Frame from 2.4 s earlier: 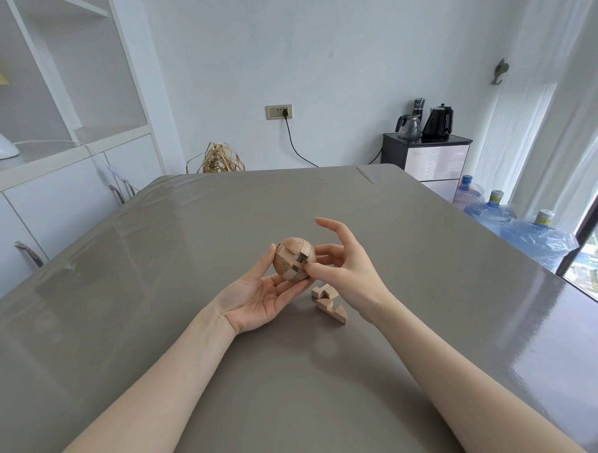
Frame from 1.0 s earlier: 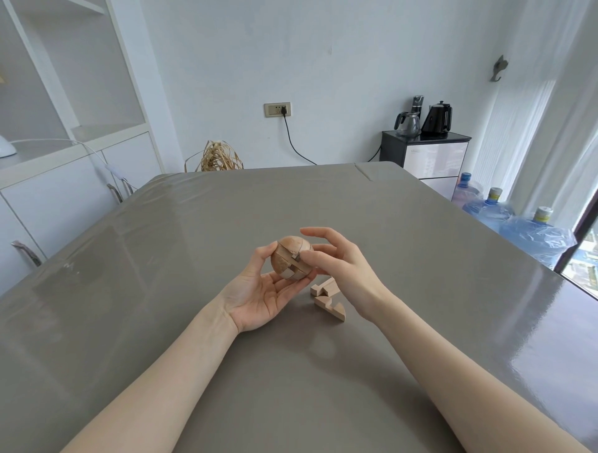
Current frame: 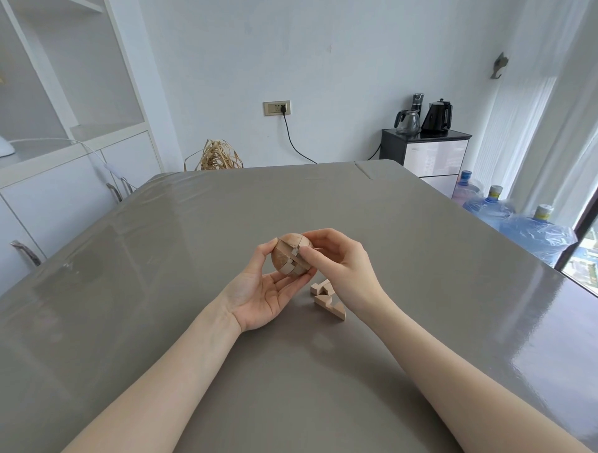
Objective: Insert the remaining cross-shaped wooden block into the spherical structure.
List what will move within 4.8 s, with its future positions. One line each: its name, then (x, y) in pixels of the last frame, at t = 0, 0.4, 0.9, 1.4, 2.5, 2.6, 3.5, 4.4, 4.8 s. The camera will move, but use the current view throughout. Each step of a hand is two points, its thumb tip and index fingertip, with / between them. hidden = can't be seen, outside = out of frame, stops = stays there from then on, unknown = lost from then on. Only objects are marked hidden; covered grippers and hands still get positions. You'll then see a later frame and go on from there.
notched wooden puzzle piece: (330, 308) (330, 308) (330, 308) (330, 308) (330, 308) (330, 308) (330, 308) (335, 307) (323, 294)
left hand: (282, 241)/(311, 267) (286, 237)/(311, 267) (285, 242)/(312, 263) (287, 243)/(311, 263) (283, 246)/(310, 256) (287, 247)/(313, 257) (281, 238)/(309, 253) (274, 233)/(304, 251) (271, 233)/(301, 250)
right hand: (302, 248)/(299, 242) (303, 248)/(298, 246) (304, 250)/(303, 253) (306, 252)/(303, 252) (285, 261)/(293, 226) (285, 265)/(292, 231) (312, 246)/(305, 229) (317, 298)/(315, 298) (314, 288)/(312, 283)

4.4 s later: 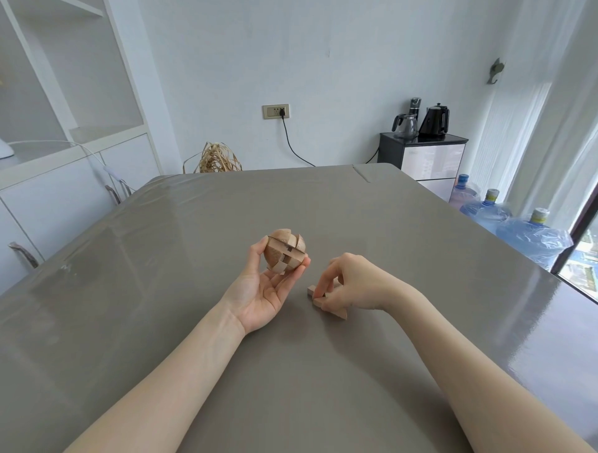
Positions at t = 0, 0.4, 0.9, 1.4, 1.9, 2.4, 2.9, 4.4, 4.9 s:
notched wooden puzzle piece: (332, 309) (319, 296) (301, 259) (297, 254) (288, 247) (286, 248) (284, 248) (287, 250) hidden
left hand: (272, 236)/(301, 253) (269, 235)/(298, 252) (267, 236)/(295, 250) (263, 233)/(292, 247) (263, 233)/(292, 245) (268, 238)/(296, 249) (269, 239)/(297, 250) (277, 242)/(296, 240) (273, 244)/(303, 247)
right hand: (314, 300)/(312, 300) (311, 290)/(309, 285) (311, 261)/(306, 253) (307, 262)/(304, 252) (306, 250)/(298, 251) (298, 252)/(299, 257) (295, 252)/(307, 257) (297, 251)/(304, 255) (292, 251)/(310, 255)

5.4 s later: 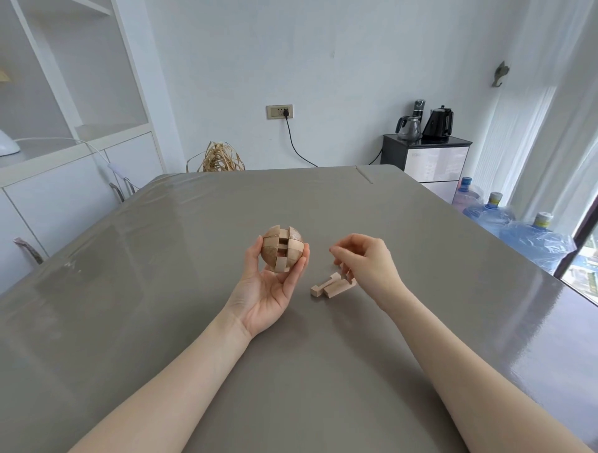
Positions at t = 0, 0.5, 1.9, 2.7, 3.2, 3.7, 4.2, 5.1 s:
notched wooden puzzle bar: (325, 285) (323, 284) (295, 245) (292, 248) (300, 247) (294, 251) (294, 256) (290, 250)
right hand: (335, 250)/(331, 254) (316, 289)/(309, 283) (309, 252)/(310, 229) (309, 252)/(302, 234) (314, 249)/(306, 231) (305, 258)/(301, 248) (300, 261)/(294, 252) (301, 256)/(293, 244)

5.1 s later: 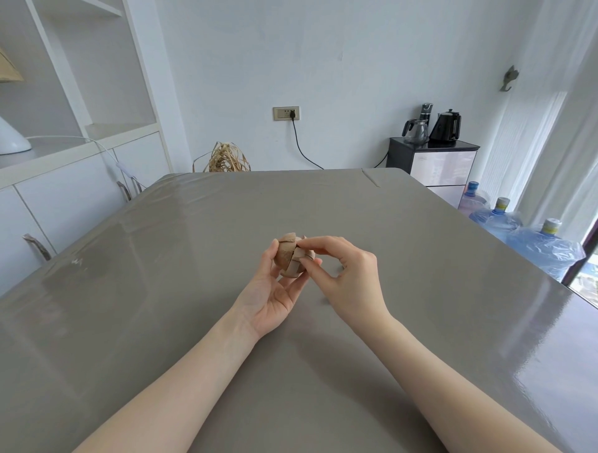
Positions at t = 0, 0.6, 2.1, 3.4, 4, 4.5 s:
wooden puzzle sphere: (292, 255) (288, 256) (300, 257) (302, 281) stops
left hand: (281, 238)/(302, 237) (278, 241)/(302, 244) (286, 241)/(313, 245) (301, 259)/(318, 273) (305, 258)/(318, 278) (299, 251)/(322, 278)
right hand: (307, 259)/(300, 247) (304, 260)/(290, 242) (300, 267)/(301, 243) (304, 307)/(292, 264) (301, 312)/(293, 266) (305, 308)/(296, 264)

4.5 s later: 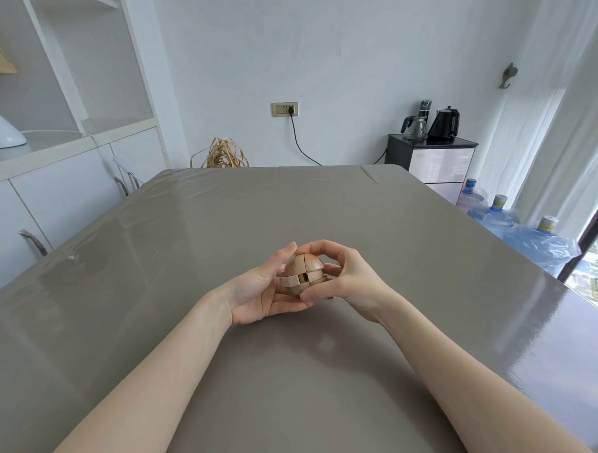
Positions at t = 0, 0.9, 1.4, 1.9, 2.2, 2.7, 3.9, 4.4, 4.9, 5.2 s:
wooden puzzle sphere: (303, 275) (318, 254) (324, 250) (321, 253) (322, 252) (321, 251) (314, 255) stops
left hand: (298, 247)/(320, 273) (305, 266)/(307, 252) (313, 253)/(307, 245) (305, 250)/(306, 247) (307, 250)/(307, 246) (304, 247)/(307, 245) (298, 242)/(307, 254) (303, 242)/(307, 251) (307, 240)/(305, 246) (316, 250)/(307, 245)
right hand: (304, 303)/(294, 259) (309, 278)/(314, 240) (314, 272)/(322, 237) (308, 276)/(316, 239) (309, 276)/(317, 239) (304, 277)/(315, 239) (296, 274)/(307, 237) (297, 273)/(310, 236) (297, 269)/(311, 233) (299, 267)/(316, 237)

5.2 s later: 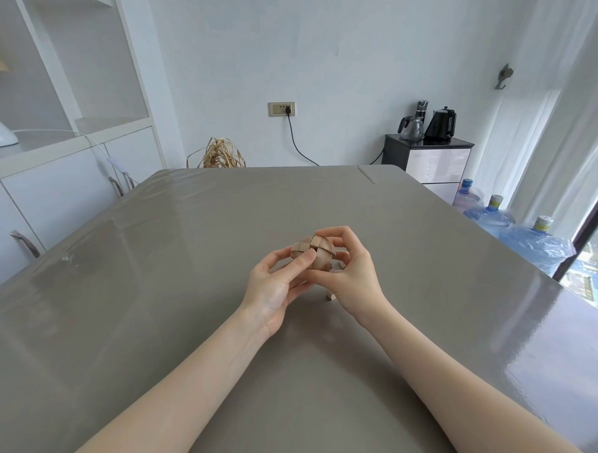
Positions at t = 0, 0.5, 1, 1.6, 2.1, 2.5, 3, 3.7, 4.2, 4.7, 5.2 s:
wooden puzzle sphere: (314, 253) (309, 256) (309, 258) (308, 262) (307, 260) (307, 260) (307, 261) (307, 263) (310, 263) (310, 261) (301, 267)
left hand: (314, 252)/(305, 247) (308, 252)/(305, 241) (304, 254)/(304, 238) (301, 256)/(305, 244) (303, 253)/(303, 242) (300, 253)/(303, 244) (300, 253)/(305, 245) (297, 251)/(304, 243) (304, 249)/(309, 244) (325, 285)/(311, 238) (328, 288)/(302, 243)
right hand: (297, 269)/(314, 238) (317, 248)/(315, 242) (317, 251)/(318, 241) (315, 255)/(309, 243) (315, 253)/(307, 240) (316, 253)/(307, 243) (315, 252)/(306, 243) (313, 254)/(300, 247) (317, 252)/(303, 247) (320, 246)/(302, 250) (309, 260)/(293, 260)

